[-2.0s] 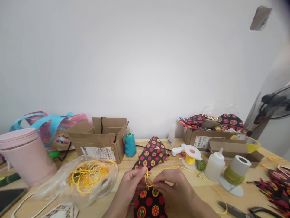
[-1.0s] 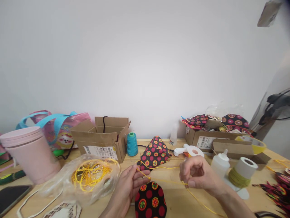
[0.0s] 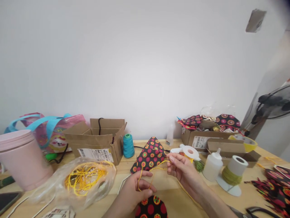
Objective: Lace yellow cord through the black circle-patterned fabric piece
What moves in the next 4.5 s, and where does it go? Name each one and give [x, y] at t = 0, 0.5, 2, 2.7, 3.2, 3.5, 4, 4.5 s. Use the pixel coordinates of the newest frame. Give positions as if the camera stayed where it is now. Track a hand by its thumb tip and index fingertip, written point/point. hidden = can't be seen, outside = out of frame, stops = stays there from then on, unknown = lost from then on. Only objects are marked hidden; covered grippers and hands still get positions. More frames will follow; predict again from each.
black circle-patterned fabric piece: [151, 209] hidden [135, 201] [145, 203] [154, 179] [158, 162] [155, 169] [155, 171]
length of yellow cord: [163, 162] [152, 195] [160, 197] [163, 198] [171, 198] [166, 190] [166, 187] [164, 185]
left hand: [156, 192]/[151, 176] outside/[164, 209] [151, 208]/[160, 196] outside/[153, 182] [142, 186]/[159, 163] [157, 181]/[158, 177] [160, 186]/[160, 191] [158, 185]/[156, 194]
right hand: [169, 156]/[167, 156] [151, 213]/[147, 178] [151, 203]/[146, 191] [165, 210]/[151, 191] [162, 180]/[166, 196] [165, 169]/[166, 180] [164, 170]/[158, 189] [162, 175]/[158, 190]

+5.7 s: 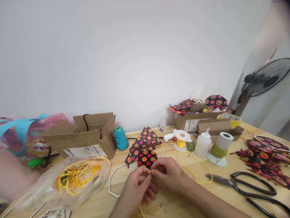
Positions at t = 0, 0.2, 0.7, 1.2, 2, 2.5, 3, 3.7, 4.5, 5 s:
length of yellow cord: [151, 173] [151, 173] [149, 178] [151, 179] [145, 179] [144, 181] [160, 168] [150, 171] [151, 172] [157, 190]
left hand: [156, 171]/[152, 176] [157, 172]/[153, 177] [148, 173]/[152, 178] [148, 174]/[151, 180] [151, 170]/[149, 176] [152, 171]/[148, 176] [147, 175]/[149, 167] [150, 168]/[152, 172] [148, 172]/[151, 175] unknown
right hand: [155, 171]/[151, 173] [156, 172]/[152, 175] [155, 172]/[151, 175] [155, 172]/[151, 175] [146, 179]/[148, 182] [146, 176]/[147, 180] [153, 161]/[154, 165] [155, 171]/[153, 172] [158, 170]/[156, 174] [160, 183]/[161, 190]

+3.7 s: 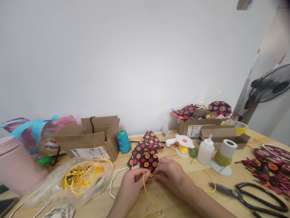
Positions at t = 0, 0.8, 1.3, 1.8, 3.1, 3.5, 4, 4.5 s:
black circle-patterned fabric piece: [149, 163] [149, 164] [150, 166] [151, 168] [144, 159] [143, 159] [143, 159] [145, 161]
length of yellow cord: [151, 176] [153, 177] [158, 195] [159, 197] [149, 179] [148, 180] [145, 181] [151, 175]
right hand: [157, 176]/[154, 177] [159, 175]/[157, 179] [161, 189]/[162, 196] [157, 194]/[167, 203] [155, 189]/[165, 207] [156, 198]/[170, 200] [141, 173]/[146, 183] [150, 164]/[152, 172]

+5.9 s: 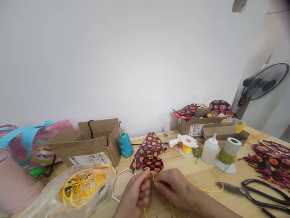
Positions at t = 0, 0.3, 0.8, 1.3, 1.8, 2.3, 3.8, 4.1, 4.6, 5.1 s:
length of yellow cord: [154, 177] [154, 178] [154, 183] [158, 185] [155, 194] [153, 195] [160, 201] [160, 202] [160, 204] [161, 205]
left hand: [152, 168]/[152, 176] [155, 172]/[155, 176] [155, 173]/[150, 181] [159, 175]/[156, 185] [158, 177]/[157, 182] [159, 177]/[155, 181] [159, 176]/[158, 181] [160, 177]/[162, 180] [159, 177]/[162, 180] [159, 178]/[161, 182]
right hand: [158, 183]/[161, 193] [157, 185]/[159, 194] [157, 174]/[161, 186] [159, 173]/[154, 177] [159, 175]/[157, 178] stops

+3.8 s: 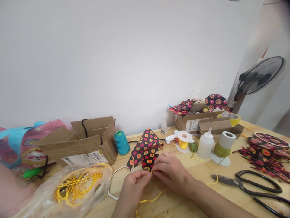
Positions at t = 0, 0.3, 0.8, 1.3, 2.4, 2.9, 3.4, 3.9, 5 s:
length of yellow cord: [155, 197] [155, 197] [156, 200] [156, 200] [153, 175] [142, 186] [148, 173] [151, 175] [154, 173]
left hand: [154, 172]/[154, 177] [155, 173]/[157, 176] [154, 173]/[158, 176] [154, 174]/[157, 178] [154, 172]/[155, 179] [151, 169]/[153, 174] [150, 168]/[147, 179] [154, 174]/[153, 178] [155, 173]/[154, 176]
right hand: [154, 170]/[152, 174] [155, 170]/[152, 174] [154, 170]/[152, 175] [155, 170]/[153, 174] [158, 169]/[152, 172] [149, 202]/[147, 196] [155, 172]/[152, 180] [152, 173]/[156, 181] [154, 166]/[154, 170]

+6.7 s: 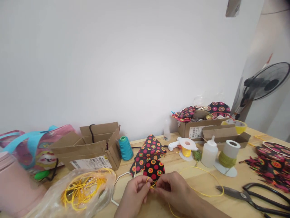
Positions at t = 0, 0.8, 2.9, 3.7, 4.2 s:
length of yellow cord: [152, 185] [153, 184] [155, 186] [158, 181] [159, 176]
left hand: [156, 181]/[153, 182] [154, 181]/[150, 182] [157, 184]/[151, 175] [154, 184]/[153, 192] [152, 183]/[152, 188]
right hand: [154, 189]/[157, 194] [161, 185]/[157, 188] unknown

